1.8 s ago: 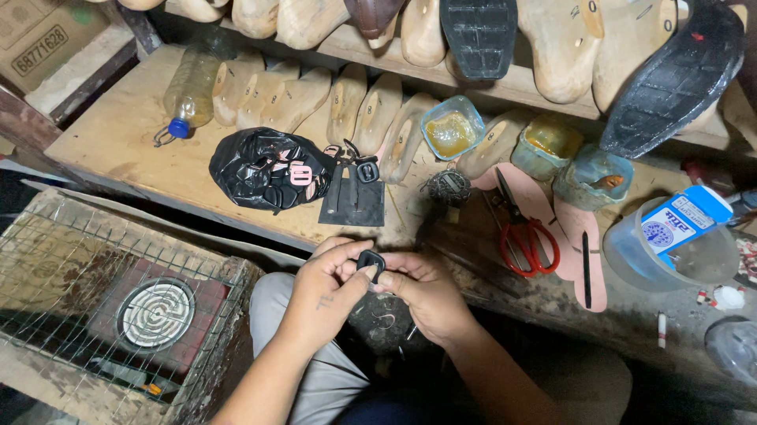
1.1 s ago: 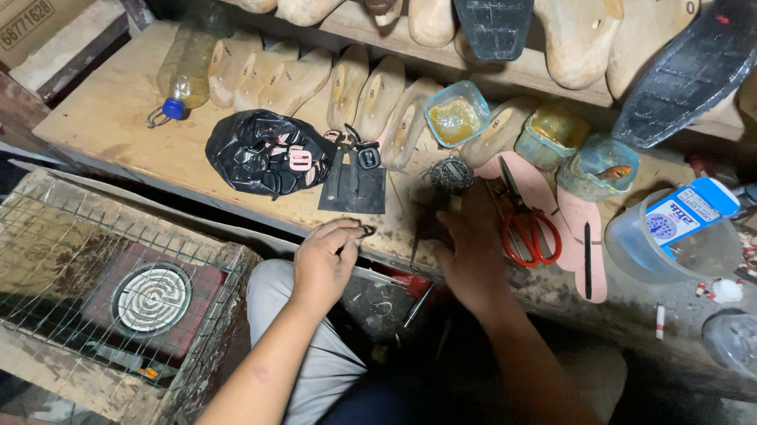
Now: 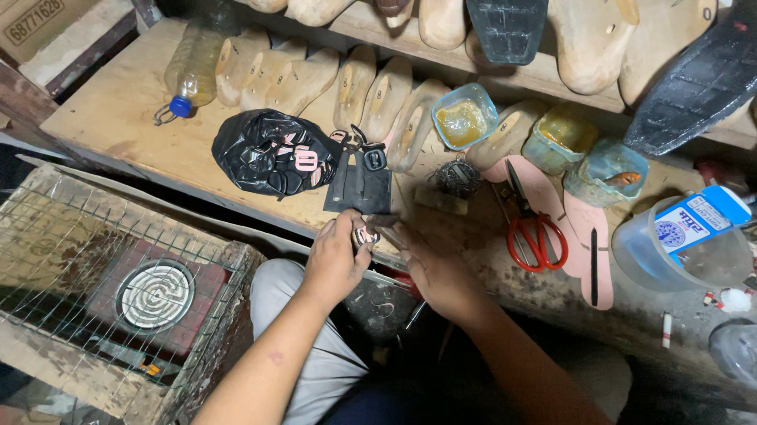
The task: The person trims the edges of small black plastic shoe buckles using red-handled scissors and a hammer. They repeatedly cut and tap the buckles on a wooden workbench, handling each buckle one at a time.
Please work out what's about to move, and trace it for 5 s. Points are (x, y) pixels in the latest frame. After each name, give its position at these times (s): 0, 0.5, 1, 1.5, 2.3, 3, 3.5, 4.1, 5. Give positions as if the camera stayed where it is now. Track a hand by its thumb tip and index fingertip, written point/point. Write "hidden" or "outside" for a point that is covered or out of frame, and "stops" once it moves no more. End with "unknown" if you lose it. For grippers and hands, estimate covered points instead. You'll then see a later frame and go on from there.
black slotted buckle with pink backing: (367, 235) (367, 235) (365, 235) (367, 237) (365, 234) (365, 236) (368, 241) (370, 239) (390, 255)
cobbler's hammer with wooden handle: (400, 240) (403, 239) (403, 235) (394, 242) (411, 239) (429, 288) (410, 309) (421, 307) (418, 299)
left hand: (364, 246)/(359, 216) (365, 245)/(358, 219) (364, 248)/(355, 219) (367, 248)/(355, 220) (363, 251)/(355, 215) (359, 240)/(360, 218) (366, 247)/(370, 226) (353, 245)/(367, 224) (372, 257)/(378, 244)
right hand: (406, 258)/(400, 227) (418, 260)/(406, 225) (415, 255)/(410, 223) (403, 268)/(400, 236) (415, 263)/(412, 243) (406, 281)/(409, 268) (398, 304)/(396, 275) (404, 302)/(402, 276) (399, 293)/(400, 282)

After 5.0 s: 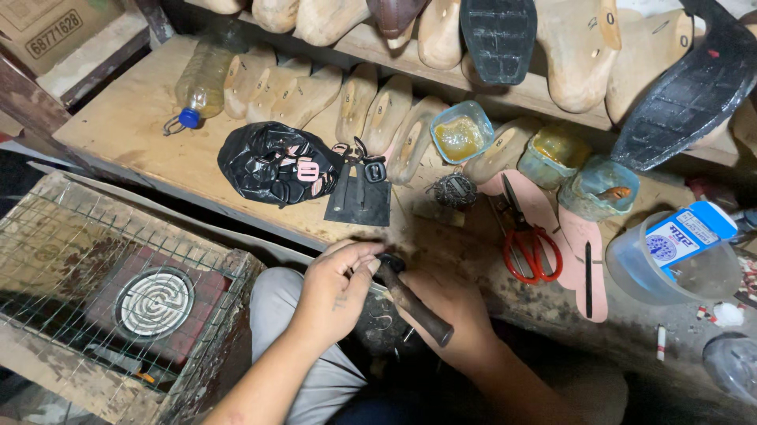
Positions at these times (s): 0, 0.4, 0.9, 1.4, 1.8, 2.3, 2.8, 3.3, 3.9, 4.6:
black slotted buckle with pink backing: (388, 262) (368, 248) (377, 255) (376, 255) (376, 255) (366, 239) (371, 259) (372, 266) (375, 257) (385, 268)
cobbler's hammer with wooden handle: (414, 305) (426, 281) (413, 260) (407, 249) (392, 237) (429, 243) (425, 275) (422, 296) (424, 289) (422, 288)
left hand: (370, 264)/(377, 251) (355, 258)/(359, 247) (369, 278)/(369, 261) (371, 273)/(372, 261) (369, 270)/(373, 261) (354, 251)/(355, 244) (368, 266)/(377, 248) (372, 275)/(384, 262) (362, 259)/(372, 244) (365, 272)/(380, 258)
right hand: (396, 299)/(397, 288) (408, 288)/(417, 269) (413, 273)/(412, 253) (399, 267)/(392, 242) (390, 256)/(382, 232) (431, 268)/(436, 227) (419, 286)/(414, 295) (401, 297)/(399, 276) (404, 299)/(399, 282) (401, 294)/(401, 273)

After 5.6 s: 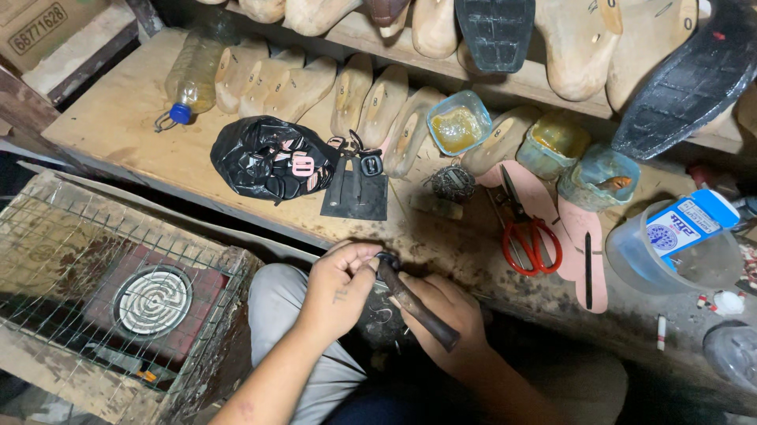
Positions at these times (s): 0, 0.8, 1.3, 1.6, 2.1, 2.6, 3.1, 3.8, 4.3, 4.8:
black slotted buckle with pink backing: (387, 260) (378, 246) (374, 242) (370, 244) (370, 243) (369, 250) (369, 257) (390, 275) (390, 293) (393, 295)
cobbler's hammer with wooden handle: (418, 307) (433, 250) (420, 235) (401, 243) (396, 238) (421, 249) (442, 250) (472, 251) stops
left hand: (371, 267)/(379, 254) (372, 267)/(377, 257) (371, 257)/(370, 246) (370, 259)/(360, 237) (371, 258)/(362, 237) (369, 258)/(373, 236) (362, 261)/(372, 249) (390, 286)/(400, 286) (390, 296)/(397, 299) (394, 297)/(398, 301)
right hand: (401, 308)/(402, 280) (437, 268)/(444, 243) (415, 251)/(414, 229) (395, 255)/(382, 233) (395, 253)/(388, 232) (429, 266)/(429, 238) (445, 268)/(439, 244) (408, 290)/(407, 271) (411, 292)/(416, 286) (411, 293)/(409, 285)

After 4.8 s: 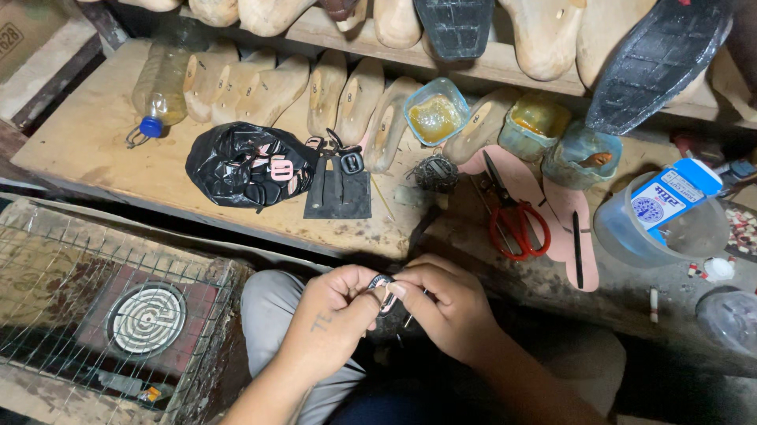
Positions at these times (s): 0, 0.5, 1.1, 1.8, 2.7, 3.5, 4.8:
black slotted buckle with pink backing: (382, 292) (364, 258) (369, 253) (370, 254) (341, 224) (342, 167) (350, 158)
cobbler's hammer with wooden handle: (452, 242) (440, 246) (400, 254) (388, 248) (426, 227) stops
left hand: (383, 294)/(388, 297) (356, 261)/(354, 259) (361, 252)/(356, 254) (361, 251)/(354, 255) (335, 249)/(322, 229) (325, 176)/(319, 163) (273, 199)/(264, 177)
right hand: (399, 288)/(398, 280) (447, 267)/(457, 235) (402, 277)/(406, 264) (390, 272)/(391, 250) (435, 251)/(443, 225) (431, 249)/(442, 222) (425, 249)/(439, 224)

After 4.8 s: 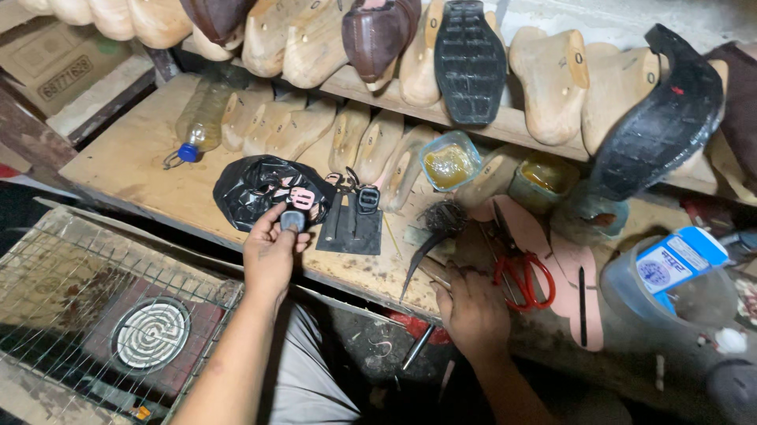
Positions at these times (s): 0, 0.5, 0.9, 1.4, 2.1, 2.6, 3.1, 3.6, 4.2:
black buckle with pink backing: (292, 221) (326, 278) (337, 279) (328, 267) (329, 256) (331, 263) (334, 269) (332, 267) (341, 268)
cobbler's hammer with wooden handle: (434, 267) (444, 280) (455, 286) stops
red-handled scissors: (516, 262) (516, 262) (514, 256) (492, 272) (386, 340) (384, 340) (375, 335) stops
left hand: (293, 227)/(287, 206) (321, 277)/(320, 273) (335, 286)/(332, 259) (323, 269)/(323, 254) (324, 264)/(323, 240) (327, 272)/(331, 250) (330, 277)/(329, 257) (328, 272)/(321, 259) (337, 275)/(333, 264)
right hand: (434, 289)/(449, 266) (446, 300)/(456, 279) (513, 268)/(528, 258) (484, 298)/(499, 274) (393, 361)/(379, 355) (385, 355)/(381, 360) (373, 350)/(377, 361) (369, 355)/(373, 367) (376, 357)/(384, 372)

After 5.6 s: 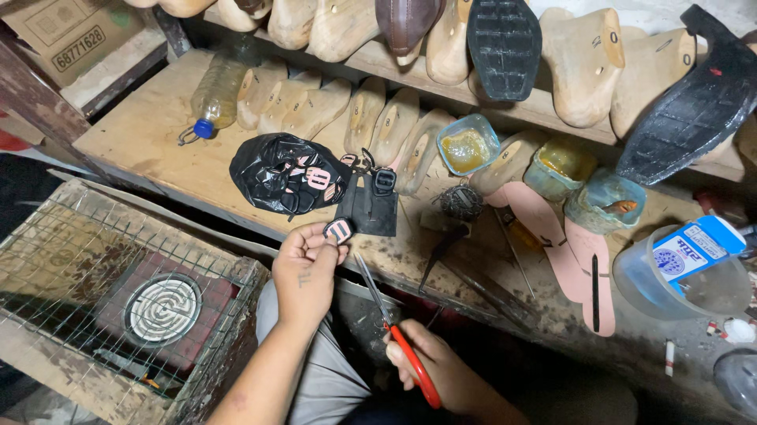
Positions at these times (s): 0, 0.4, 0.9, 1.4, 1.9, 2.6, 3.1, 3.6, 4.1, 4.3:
black buckle with pink backing: (338, 230) (351, 244) (350, 251) (353, 251) (364, 249) (364, 245) (364, 246) (366, 247) (379, 267) (389, 290)
red-handled scissors: (393, 327) (390, 324) (387, 329) (388, 327) (390, 308) (385, 308) (383, 306) (385, 306) (425, 286) (432, 267)
left hand: (332, 240)/(332, 229) (344, 256)/(342, 240) (347, 261)/(343, 258) (343, 270)/(340, 265) (355, 256)/(354, 251) (357, 250)/(355, 247) (359, 251)/(355, 249) (360, 251)/(356, 248) (373, 279)/(373, 263) (394, 303)/(390, 298)
right hand: (389, 348)/(387, 347) (389, 345)/(385, 344) (382, 347)/(383, 350) (386, 342)/(391, 358) (388, 320)/(387, 328) (377, 316)/(387, 337) (372, 314)/(377, 328) (371, 316)/(386, 331) (401, 314)/(413, 292) (406, 295)/(419, 276)

